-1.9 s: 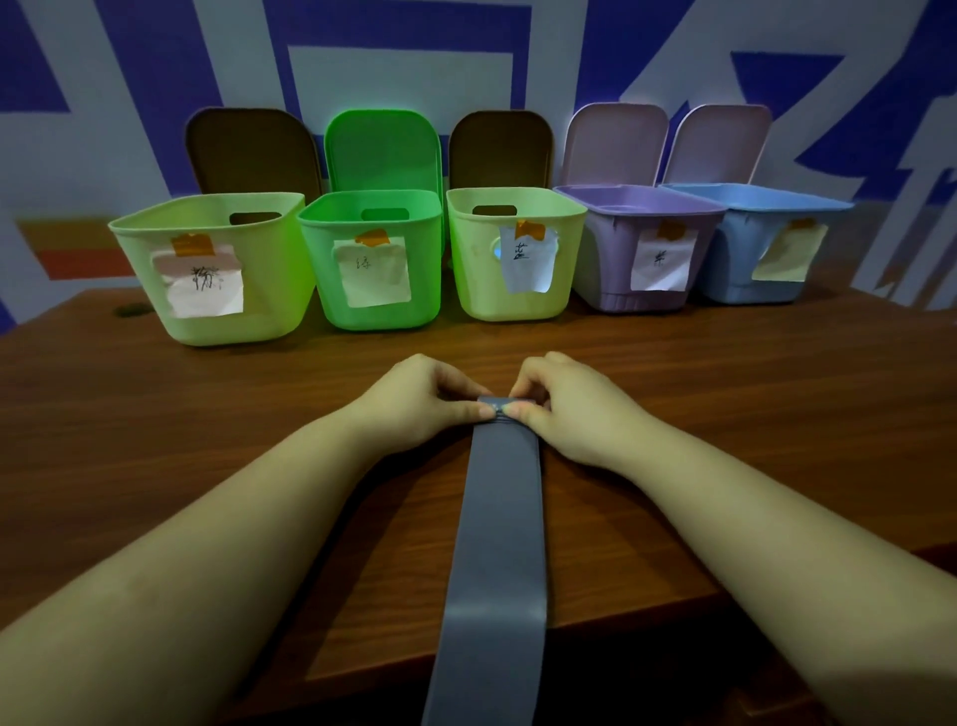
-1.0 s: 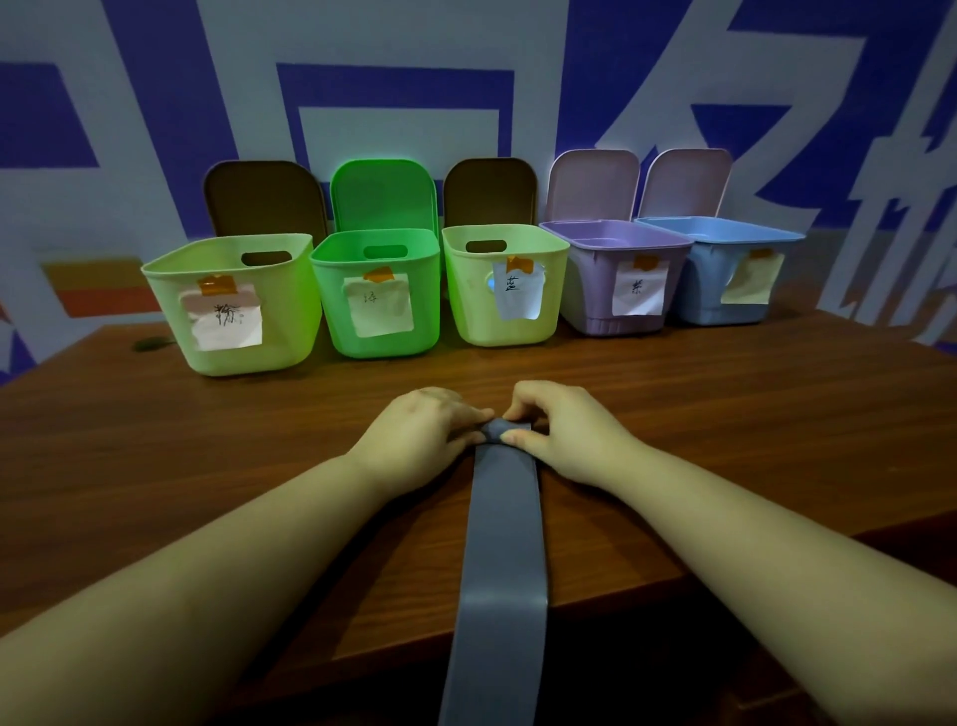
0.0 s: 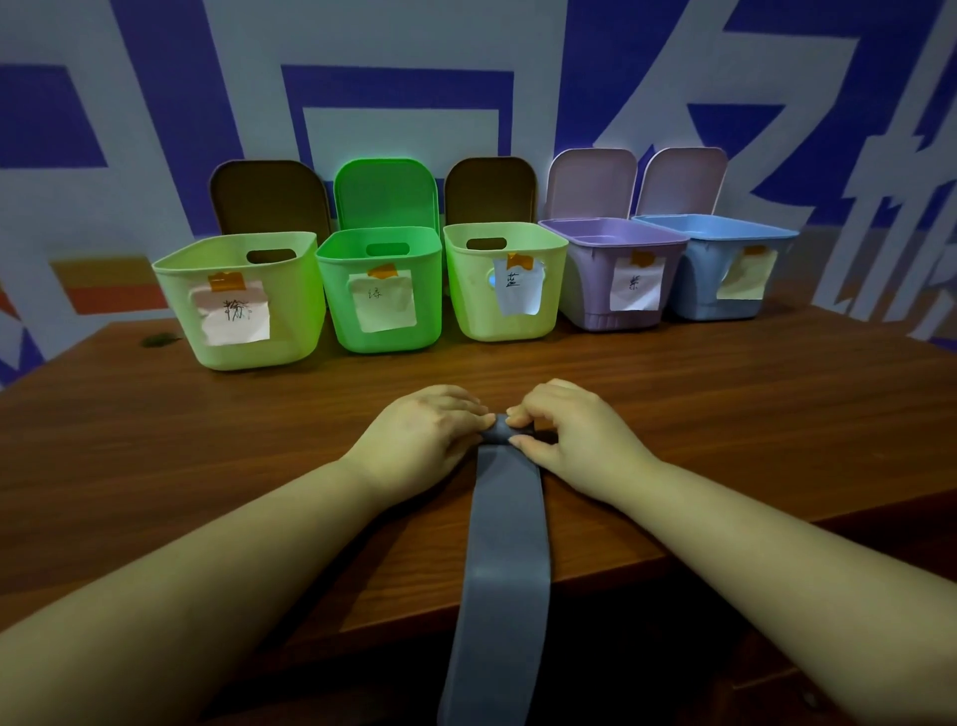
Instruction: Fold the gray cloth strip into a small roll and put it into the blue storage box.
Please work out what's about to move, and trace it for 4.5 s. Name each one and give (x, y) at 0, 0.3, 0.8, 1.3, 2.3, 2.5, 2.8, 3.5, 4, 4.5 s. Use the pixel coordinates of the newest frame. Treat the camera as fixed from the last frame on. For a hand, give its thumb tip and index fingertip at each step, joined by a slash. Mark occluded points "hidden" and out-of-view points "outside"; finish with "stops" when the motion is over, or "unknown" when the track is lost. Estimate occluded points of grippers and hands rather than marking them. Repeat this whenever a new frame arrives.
gray cloth strip: (507, 554) (505, 557) (508, 560) (508, 567) (509, 550) (514, 513) (591, 547) hidden hidden hidden
left hand: (481, 440)/(489, 429) (501, 436)/(488, 432) (499, 438)/(502, 419) (505, 441)/(502, 435) (497, 447)/(494, 427) (521, 454)/(533, 432) (595, 456)/(612, 443) unknown
right hand: (514, 439)/(514, 425) (514, 444)/(516, 437) (506, 435)/(512, 426) (510, 453)/(514, 429) (489, 435)/(492, 414) (478, 386)/(493, 384) (524, 363)/(534, 377) unknown

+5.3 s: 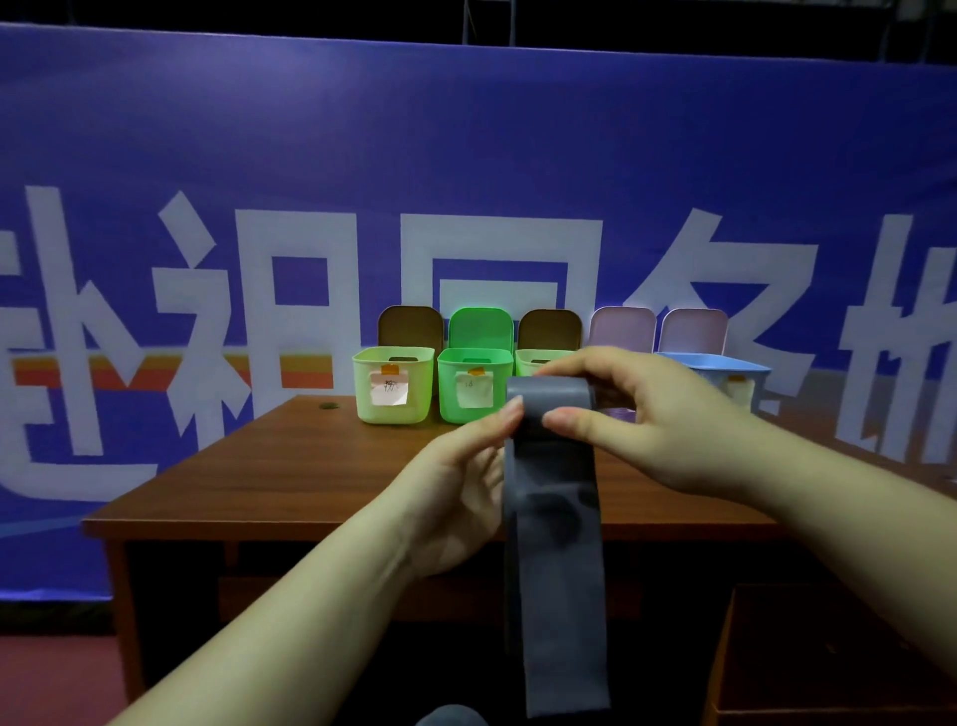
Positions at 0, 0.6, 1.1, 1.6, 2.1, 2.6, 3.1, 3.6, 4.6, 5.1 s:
gray cloth strip: (555, 509) (537, 500) (560, 488) (535, 510) (525, 508) (520, 490) (514, 513) (531, 510) (517, 507) (526, 502)
left hand: (552, 406)/(582, 413) (521, 384)/(575, 412) (568, 469)/(599, 442) (549, 501)/(569, 474) (560, 463)/(570, 474) (535, 453)/(570, 463) (517, 413)/(566, 442) (578, 490)/(594, 459) (521, 424)/(561, 430) (568, 491)/(580, 460)
right hand: (539, 415)/(523, 371) (519, 440)/(518, 374) (518, 386)/(521, 363) (534, 437)/(528, 386) (537, 428)/(523, 398) (518, 412)/(516, 378) (507, 476)/(500, 413) (518, 440)/(517, 411) (509, 473)/(491, 393) (539, 423)/(515, 400)

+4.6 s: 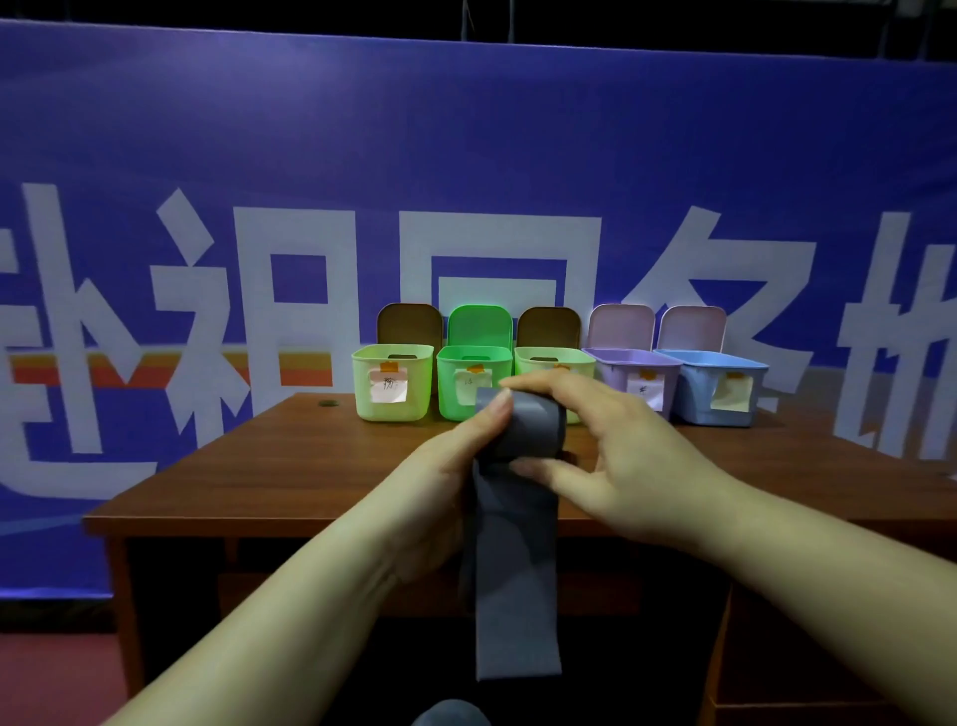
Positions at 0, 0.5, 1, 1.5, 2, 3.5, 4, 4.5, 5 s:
gray cloth strip: (517, 501) (525, 496) (538, 447) (562, 438) (551, 447) (528, 508) (549, 514) (545, 499) (537, 504)
left hand: (521, 420)/(561, 425) (568, 485)/(579, 455) (558, 490)/(524, 459) (533, 507)/(525, 479) (511, 539)/(523, 548) (524, 460)/(547, 487) (546, 493)/(573, 490) (539, 478)/(567, 486) (549, 516)/(558, 494)
right hand: (509, 468)/(491, 389) (539, 418)/(515, 396) (539, 376)/(545, 404) (568, 388)/(571, 360) (560, 388)/(560, 382) (517, 511)/(509, 442) (537, 496)/(533, 454) (528, 526)/(524, 445) (534, 548)/(525, 462)

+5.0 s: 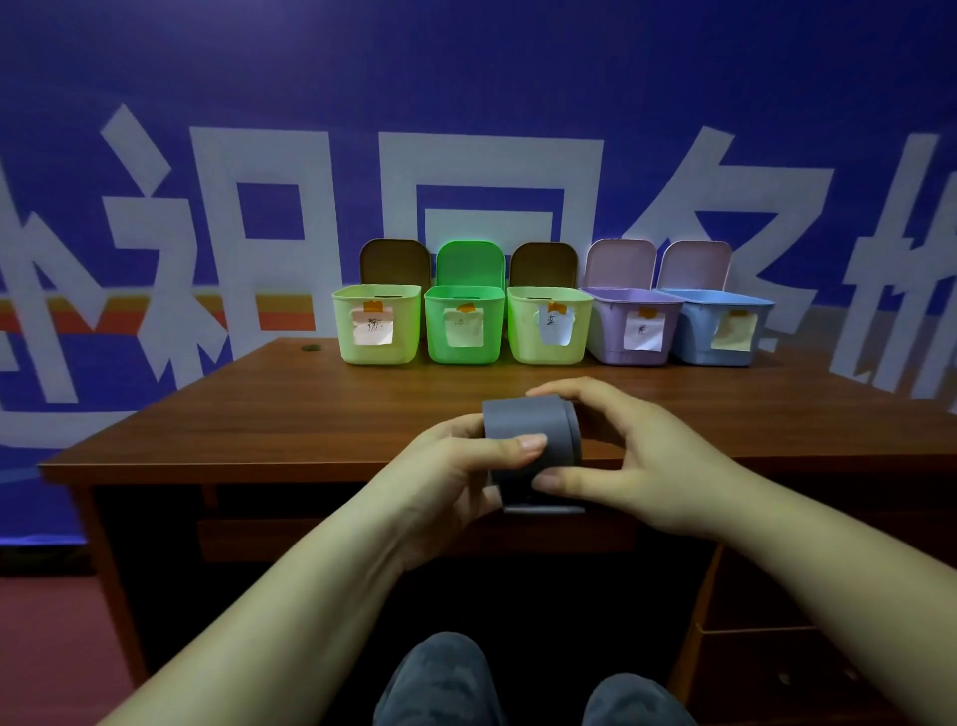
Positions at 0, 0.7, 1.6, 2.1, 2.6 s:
gray cloth strip: (534, 440) (523, 448) (540, 472) (517, 460) (538, 450)
left hand: (547, 454)/(557, 430) (529, 425)/(547, 416) (502, 431)/(541, 425) (493, 419)/(555, 444) (526, 428)/(539, 425)
right hand: (531, 488)/(520, 394) (520, 506)/(515, 385) (560, 411)/(483, 424) (529, 436)/(508, 439) (526, 427)/(513, 388)

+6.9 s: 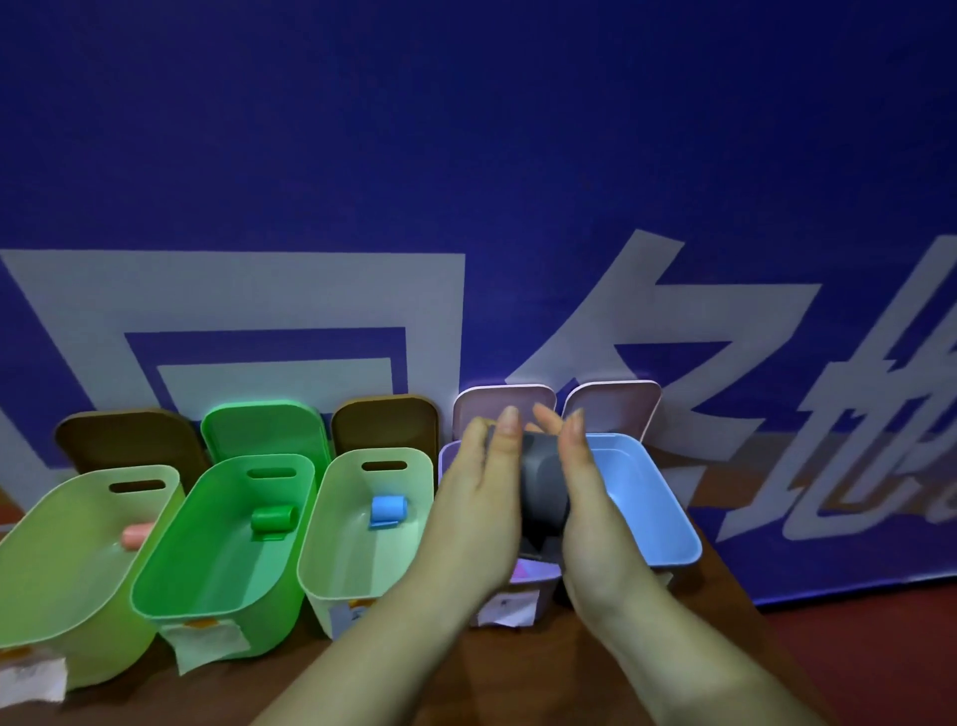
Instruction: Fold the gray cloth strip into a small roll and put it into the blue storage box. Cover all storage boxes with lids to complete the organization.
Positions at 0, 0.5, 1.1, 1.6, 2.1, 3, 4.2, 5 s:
gray cloth strip: (538, 479) (483, 470) (618, 473) (676, 462) (606, 477) (591, 489) stops

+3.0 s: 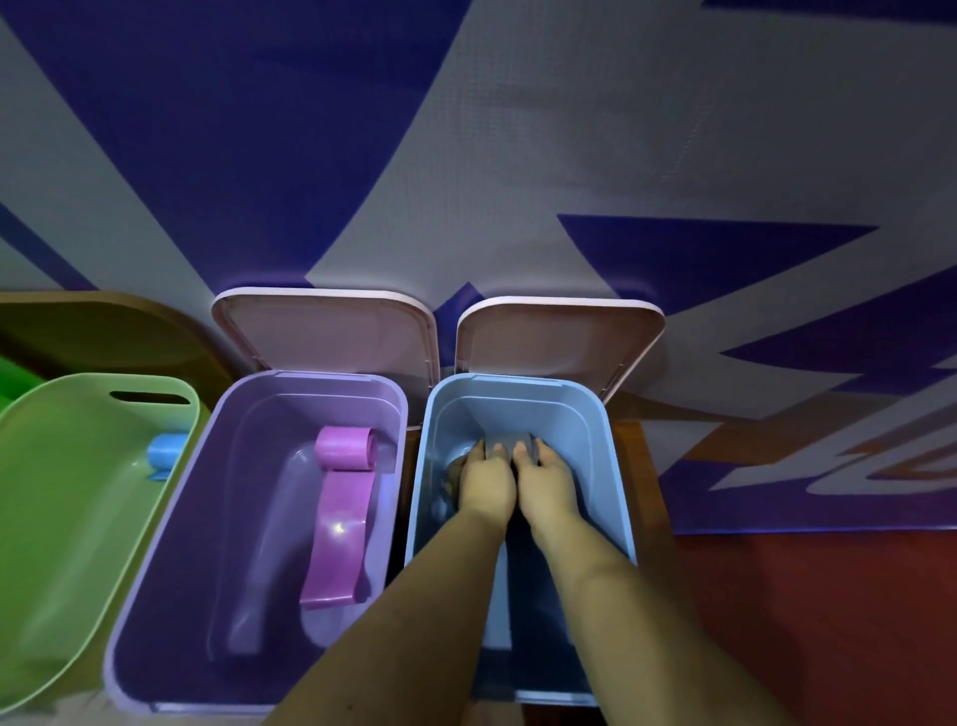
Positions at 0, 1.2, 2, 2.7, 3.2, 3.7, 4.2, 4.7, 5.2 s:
pale pink lid: (556, 344) (551, 343) (566, 327) (576, 472) (528, 534) (526, 546) (526, 552) (526, 549) (523, 557)
left hand: (498, 448)/(500, 446) (464, 335)/(461, 351) (506, 264)/(485, 314) (471, 535)/(470, 505) (439, 665)/(412, 551) (440, 650)/(397, 548) (531, 699)/(466, 512) (522, 683)/(472, 514) (389, 494)/(339, 417)
right hand: (514, 446)/(525, 435) (596, 351)/(640, 344) (638, 267)/(673, 302) (744, 439)/(742, 449) (631, 635)/(635, 560) (618, 628)/(627, 562) (560, 632)/(606, 513) (556, 610)/(590, 516) (483, 512)/(520, 436)

